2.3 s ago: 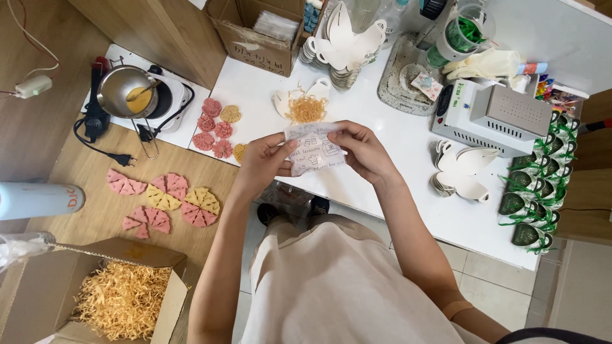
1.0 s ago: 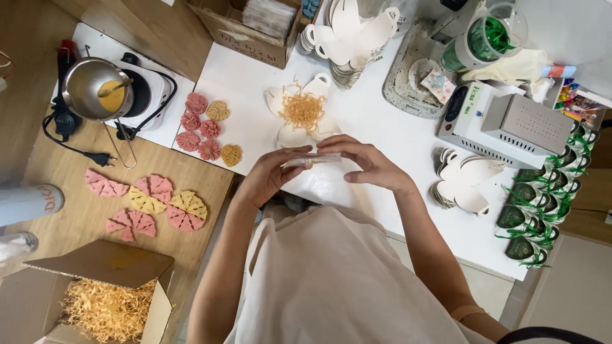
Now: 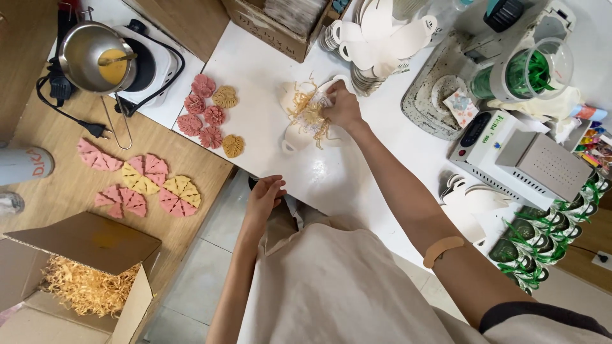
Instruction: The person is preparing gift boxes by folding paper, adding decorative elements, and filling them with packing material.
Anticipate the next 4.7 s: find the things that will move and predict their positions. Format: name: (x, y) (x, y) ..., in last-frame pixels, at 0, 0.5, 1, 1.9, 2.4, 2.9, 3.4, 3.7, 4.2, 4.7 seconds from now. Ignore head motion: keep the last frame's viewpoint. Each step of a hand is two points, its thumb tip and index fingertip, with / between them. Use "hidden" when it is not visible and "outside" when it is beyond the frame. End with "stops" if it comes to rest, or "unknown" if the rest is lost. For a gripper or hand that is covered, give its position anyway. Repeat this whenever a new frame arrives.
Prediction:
small printed plastic packet: (316, 106) (324, 146) (324, 146) (351, 170) hidden hidden hidden hidden hidden hidden
green and white folding paper gift box: (310, 113) (310, 120) (322, 149) (336, 164) stops
tuft of orange shredded paper: (308, 113) (308, 113) (323, 152) (338, 161) (340, 161) (342, 157) (341, 150) (338, 153) (335, 159) (331, 163)
left hand: (277, 182)/(281, 178) (282, 195)/(284, 191) (292, 205)/(284, 201) (328, 162)/(309, 151) (332, 174)/(329, 147) (335, 175)/(335, 141) (336, 174)/(343, 147) (326, 163)/(330, 149) (318, 162)/(323, 149) (326, 160)/(323, 155)
right hand: (323, 112)/(332, 92) (335, 103)/(354, 93) (353, 147)/(356, 147) (343, 165)/(359, 165) (345, 171)/(349, 155) (340, 180)/(347, 154) (337, 170)/(340, 164) (346, 168)/(347, 165) stops

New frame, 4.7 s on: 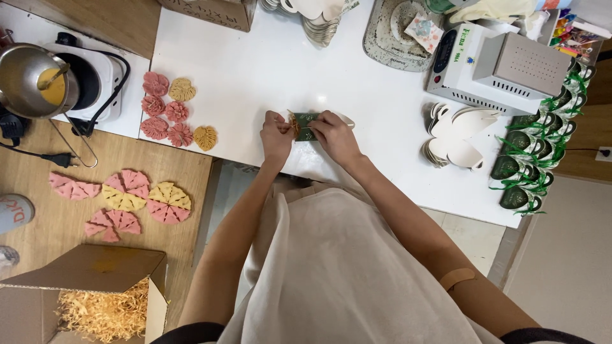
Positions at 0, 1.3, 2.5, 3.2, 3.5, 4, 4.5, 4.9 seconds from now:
left hand: (292, 127)/(288, 121) (283, 118)/(289, 96) (298, 154)/(289, 112) (290, 132)/(291, 119) (293, 131)/(294, 131) (293, 126)/(296, 124) (297, 128)/(297, 130) (297, 124)/(291, 119)

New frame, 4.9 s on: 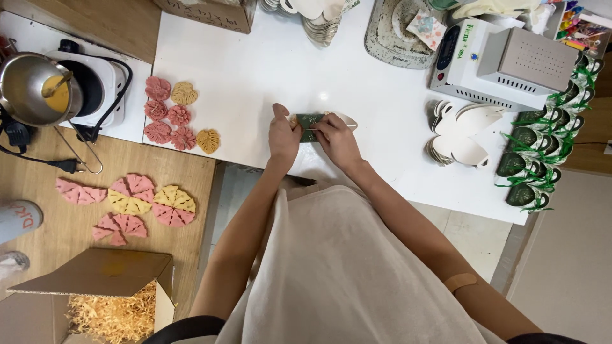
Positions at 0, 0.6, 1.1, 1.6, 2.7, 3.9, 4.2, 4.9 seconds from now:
left hand: (297, 124)/(291, 119) (299, 125)/(300, 126) (297, 126)/(295, 119) (294, 130)/(292, 120) (300, 142)/(305, 115) (310, 140)/(301, 118) (283, 153)/(271, 135) (292, 139)/(284, 91)
right hand: (317, 134)/(313, 127) (318, 134)/(314, 127) (318, 133)/(314, 127) (317, 133)/(313, 127) (319, 133)/(316, 125) (331, 128)/(325, 110) (315, 129)/(305, 131) (317, 129)/(318, 123)

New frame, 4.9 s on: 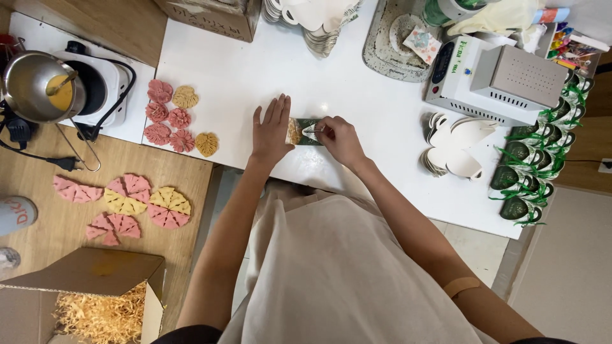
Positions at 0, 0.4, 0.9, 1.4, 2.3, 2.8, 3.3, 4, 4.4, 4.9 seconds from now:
left hand: (292, 144)/(286, 97) (291, 138)/(291, 134) (297, 131)/(294, 128) (297, 126)/(300, 125) (293, 126)/(300, 111) (295, 149)/(297, 113) (296, 141)/(298, 122) (298, 150)/(281, 103) (297, 146)/(293, 110) (296, 137)/(294, 123)

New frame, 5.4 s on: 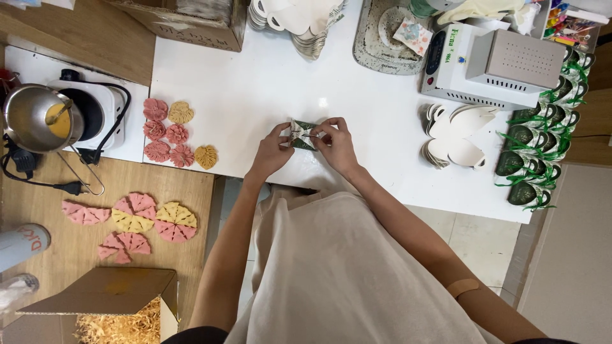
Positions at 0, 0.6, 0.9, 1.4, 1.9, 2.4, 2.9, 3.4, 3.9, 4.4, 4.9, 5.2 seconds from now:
green and white folding paper gift box: (303, 136) (310, 135) (315, 134) (320, 133) (326, 119) (331, 116) (331, 116) (333, 114) (327, 115) (328, 114) (335, 112) (345, 116)
green ribbon: hidden hidden hidden hidden hidden outside outside (456, 40) (376, 116) (366, 118) (360, 119) (351, 126)
left hand: (293, 145)/(289, 124) (308, 142)/(305, 125) (312, 140)/(309, 132) (317, 139)/(312, 133) (321, 126)/(320, 113) (316, 146)/(310, 124) (308, 140)/(303, 121) (349, 129)/(319, 95) (313, 133)/(315, 97) (315, 124)/(318, 105) (322, 120)/(320, 115) (308, 120)/(306, 116)
right hand: (314, 139)/(314, 133) (321, 138)/(319, 125) (323, 135)/(320, 126) (325, 135)/(329, 122) (403, 93)/(401, 86) outside outside (444, 52)/(457, 25) (346, 116)/(343, 106) (333, 116)/(336, 110) (328, 119)/(331, 111) (392, 123)/(398, 108)

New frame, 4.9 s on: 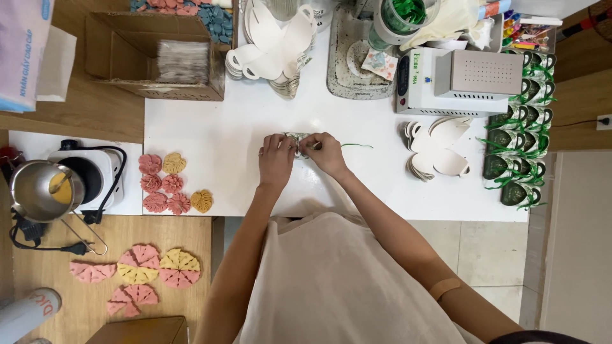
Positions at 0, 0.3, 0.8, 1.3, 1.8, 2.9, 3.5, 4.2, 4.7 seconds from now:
green and white folding paper gift box: (296, 145) (303, 149) (303, 149) (303, 149) (303, 149) (303, 149) (303, 149) (297, 152) (281, 158)
green ribbon: (330, 145) (323, 152) (320, 144) (314, 142) (318, 140) (299, 144) (297, 160) (297, 156) (271, 154)
left hand: (294, 151)/(292, 146) (281, 153)/(278, 149) (274, 156)/(272, 156) (301, 136)/(304, 139) (319, 150)/(320, 144) (297, 161)/(300, 155) (270, 184)/(269, 182) (250, 152)/(245, 151) (251, 179)/(243, 170)
right hand: (301, 149)/(302, 141) (363, 144)/(366, 129) (370, 148)/(371, 146) (332, 141)/(333, 138) (328, 133)/(326, 127) (312, 146)/(308, 144) (324, 149)/(320, 151) (333, 153)/(332, 156) (294, 165)/(284, 146)

